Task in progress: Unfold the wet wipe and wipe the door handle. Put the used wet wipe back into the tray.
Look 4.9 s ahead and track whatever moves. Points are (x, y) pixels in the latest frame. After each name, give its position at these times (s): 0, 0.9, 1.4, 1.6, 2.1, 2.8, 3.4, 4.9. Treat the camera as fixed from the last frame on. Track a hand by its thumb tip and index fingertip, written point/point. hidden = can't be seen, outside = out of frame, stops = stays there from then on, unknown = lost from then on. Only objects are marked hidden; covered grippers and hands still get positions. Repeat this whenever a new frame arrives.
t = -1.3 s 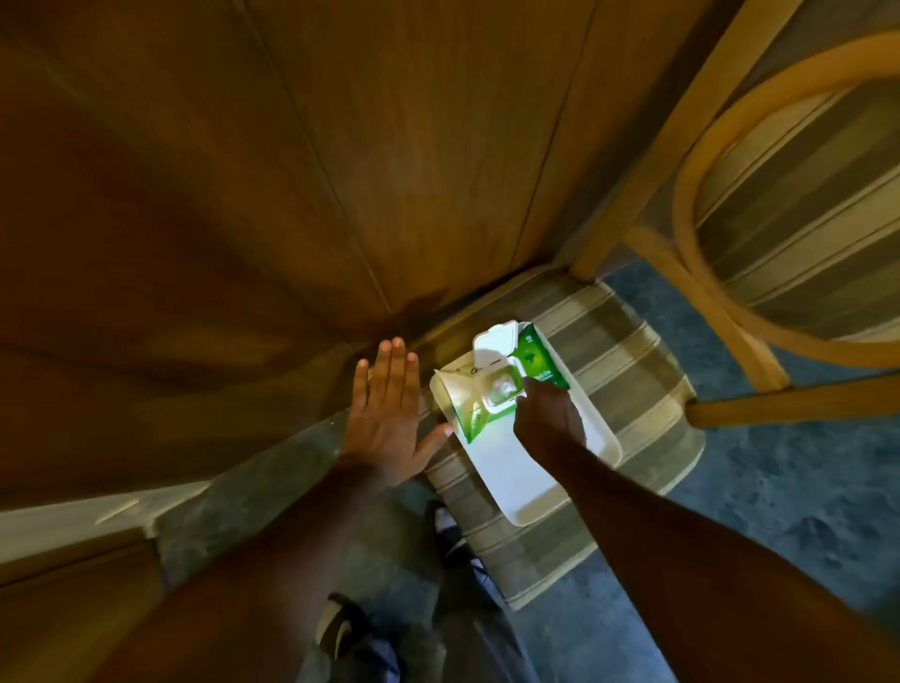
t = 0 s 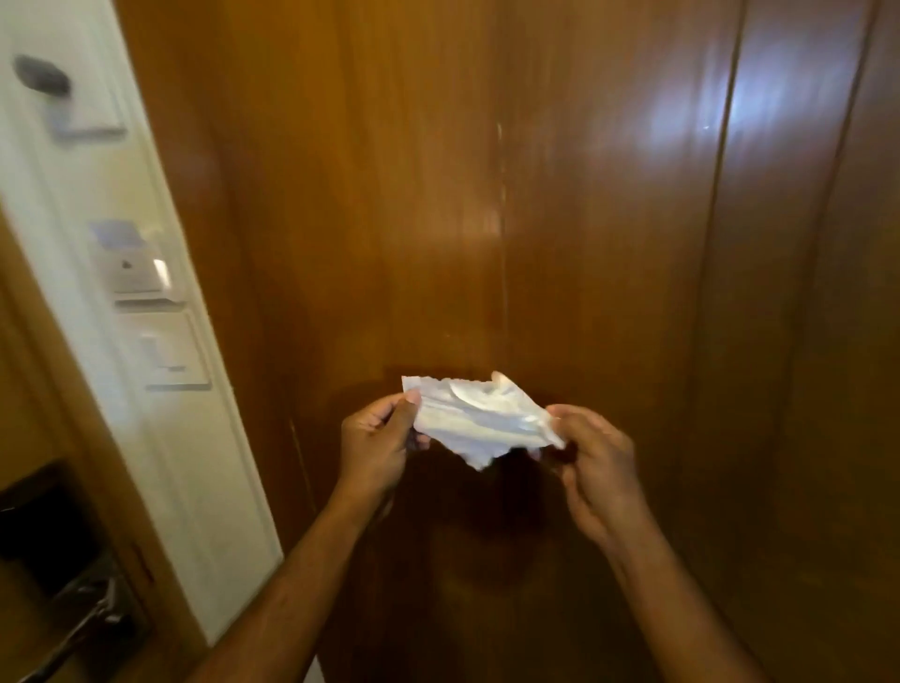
white wet wipe: (478, 418) (262, 595) (4, 659) (90, 589) (110, 584) (41, 663) (67, 672) outside
left hand: (413, 395)/(428, 395) outside outside outside outside outside outside outside
right hand: (544, 424)/(543, 414) (312, 527)/(278, 540) outside (69, 598)/(112, 565) (83, 595)/(125, 565) outside outside/(50, 628) outside

